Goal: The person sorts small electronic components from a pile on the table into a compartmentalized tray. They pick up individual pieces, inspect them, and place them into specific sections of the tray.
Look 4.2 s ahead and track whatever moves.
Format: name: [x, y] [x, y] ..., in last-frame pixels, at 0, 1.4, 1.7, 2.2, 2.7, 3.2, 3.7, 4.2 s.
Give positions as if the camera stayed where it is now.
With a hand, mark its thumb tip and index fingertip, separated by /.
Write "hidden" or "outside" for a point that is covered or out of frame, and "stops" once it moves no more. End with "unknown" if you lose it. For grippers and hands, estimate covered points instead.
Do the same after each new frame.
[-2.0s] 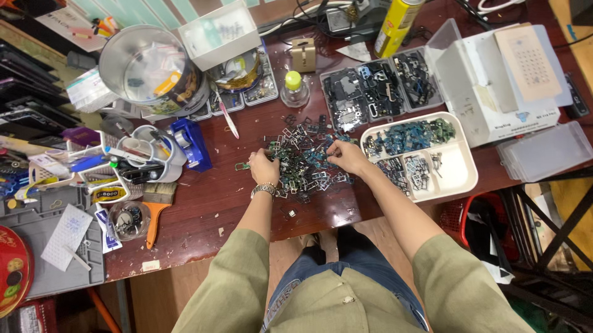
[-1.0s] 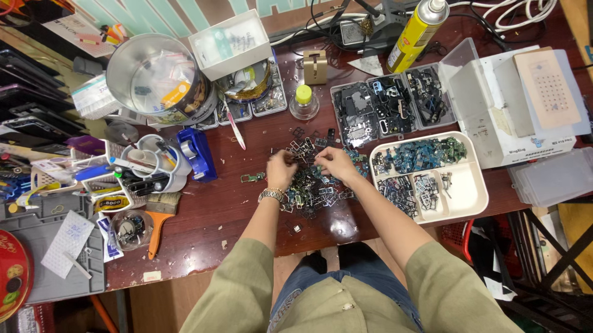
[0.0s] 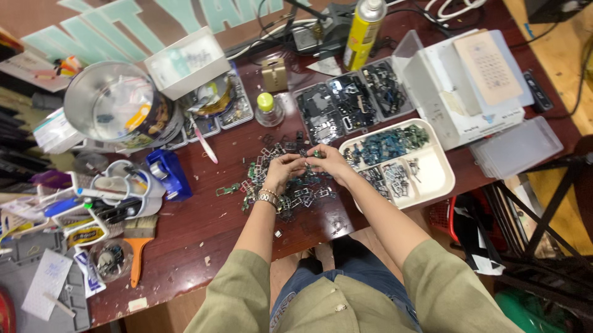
small green circuit board: [313, 155] [395, 151] [411, 139] hidden hidden hidden hidden hidden
small black phone part: hidden hidden hidden hidden hidden [285, 145] [296, 145] [297, 137]
left hand: [301, 159]/[301, 157] [389, 162]/[390, 152] [404, 159]/[402, 145] [352, 145]/[356, 144] [292, 153]/[288, 147] [289, 152]/[285, 147] [303, 145]/[300, 143] [300, 139]/[295, 136]
right hand: [309, 160]/[308, 155] [398, 149]/[397, 146] [422, 139]/[419, 130] [364, 143]/[361, 140] [330, 160]/[328, 156] [332, 157]/[328, 154] [322, 150]/[322, 150] [325, 150]/[324, 151]

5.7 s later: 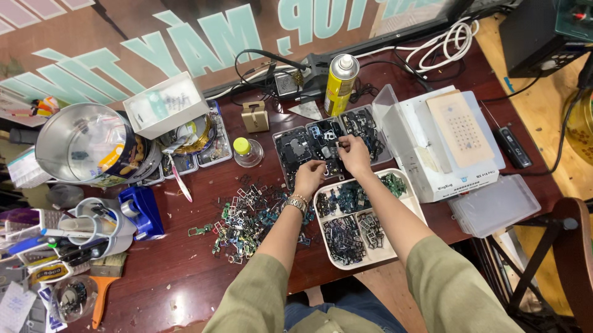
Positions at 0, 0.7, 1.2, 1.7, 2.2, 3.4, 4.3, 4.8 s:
small black bracket: hidden hidden [237, 217] [238, 197] [249, 194] [340, 146] hidden hidden
left hand: [323, 165]/[325, 164] [254, 201]/[254, 199] [243, 223]/[239, 219] [239, 200]/[233, 192] [246, 194]/[244, 191] [330, 171]/[325, 169] [248, 221]/[247, 218] [261, 219]/[261, 215]
right hand: [339, 150]/[342, 140] [273, 200]/[272, 192] [258, 209]/[258, 201] [257, 208]/[261, 203] [255, 200]/[256, 191] [343, 152]/[344, 147] [268, 225]/[266, 208] [276, 218]/[277, 204]

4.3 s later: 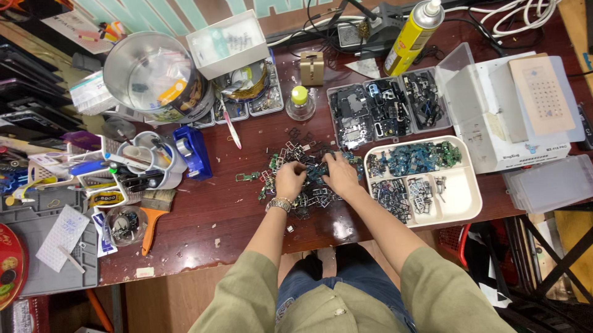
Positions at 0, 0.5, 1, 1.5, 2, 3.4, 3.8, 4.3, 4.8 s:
small blue circuit board: hidden [326, 165] [321, 165] [324, 158] [410, 158] hidden hidden hidden hidden
small blue circuit board: hidden hidden hidden hidden hidden [352, 175] [366, 159] [418, 156] hidden
left hand: [305, 172]/[304, 169] [317, 172]/[316, 169] [302, 169]/[301, 168] [312, 165]/[311, 163] [378, 156]/[381, 155] [350, 176]/[343, 174] [362, 163]/[361, 164] [387, 162]/[391, 156] [293, 183]/[290, 180]
right hand: [325, 178]/[325, 161] [331, 173]/[334, 160] [320, 172]/[330, 161] [322, 163]/[328, 157] [415, 159]/[416, 153] [369, 174]/[370, 169] [370, 166]/[367, 161] [412, 159]/[421, 153] [327, 186]/[324, 180]

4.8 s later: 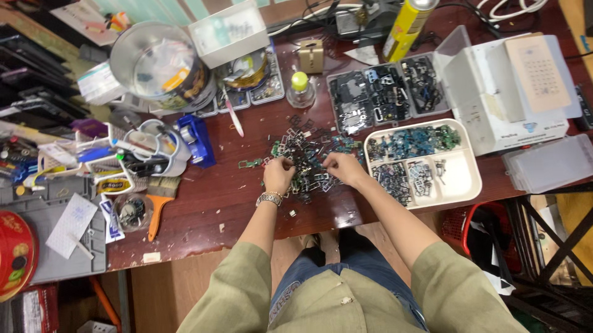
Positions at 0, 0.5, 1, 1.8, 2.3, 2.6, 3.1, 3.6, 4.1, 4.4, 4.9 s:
small dark metal bracket: hidden hidden [324, 166] [348, 161] [394, 174] hidden hidden hidden hidden hidden hidden
small metal bracket: hidden hidden hidden hidden hidden hidden hidden [333, 170] [350, 162] [365, 161] [387, 169]
left hand: [294, 168]/[291, 165] [304, 187]/[296, 176] [321, 169]/[320, 162] [342, 165]/[343, 160] [376, 168]/[376, 166] [376, 168]/[376, 166] [339, 187]/[336, 179] [333, 169]/[330, 166] [341, 160]/[343, 158] [361, 166]/[360, 163] [338, 158]/[338, 156]
right hand: [328, 170]/[325, 165] [325, 181]/[329, 173] [329, 167]/[329, 167] [353, 156]/[353, 155] [400, 175]/[401, 172] [388, 173]/[388, 166] [367, 174]/[369, 166] [362, 177]/[362, 171] [359, 158]/[356, 155] [370, 166]/[368, 158] [391, 174]/[393, 166]

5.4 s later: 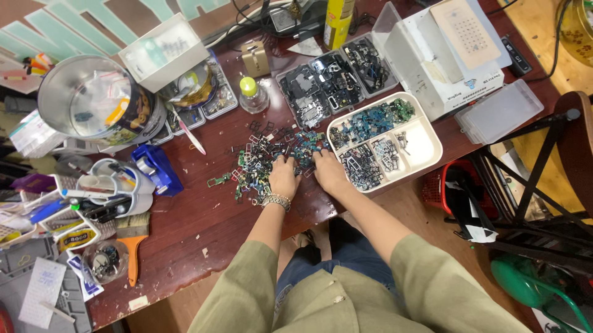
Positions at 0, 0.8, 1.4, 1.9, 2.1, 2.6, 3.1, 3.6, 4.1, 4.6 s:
silver rectangular frame bracket: hidden [291, 154] [294, 153] [300, 149] [307, 149] [350, 149] [357, 157] hidden hidden hidden
left hand: [300, 178]/[295, 164] [283, 153]/[285, 150] [286, 156]/[287, 150] [287, 151]/[288, 151] [298, 148]/[299, 148] [342, 150]/[341, 150] [349, 153]/[352, 153] [287, 167]/[286, 161] [291, 166]/[287, 163] [300, 156]/[298, 145]
right hand: [319, 171]/[316, 159] [301, 155]/[299, 151] [300, 154]/[298, 148] [303, 152]/[303, 147] [312, 150]/[310, 147] [358, 154]/[360, 147] [362, 160]/[359, 156] [340, 155]/[340, 147] [308, 163]/[306, 157] [327, 145]/[326, 144]

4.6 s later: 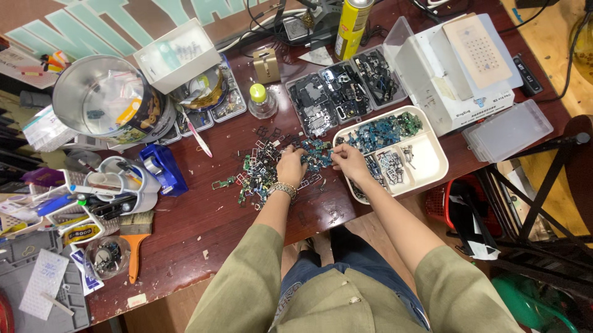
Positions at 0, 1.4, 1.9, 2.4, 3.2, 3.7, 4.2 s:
left hand: [305, 165]/[303, 154] [368, 131]/[368, 132] [353, 132]/[349, 124] [272, 159]/[270, 155] [279, 153]/[275, 148] stops
right hand: [332, 155]/[332, 154] [390, 131]/[390, 120] [375, 130]/[374, 123] [313, 156]/[311, 150] [302, 157]/[303, 150] [289, 156]/[295, 150] [295, 156]/[299, 150]

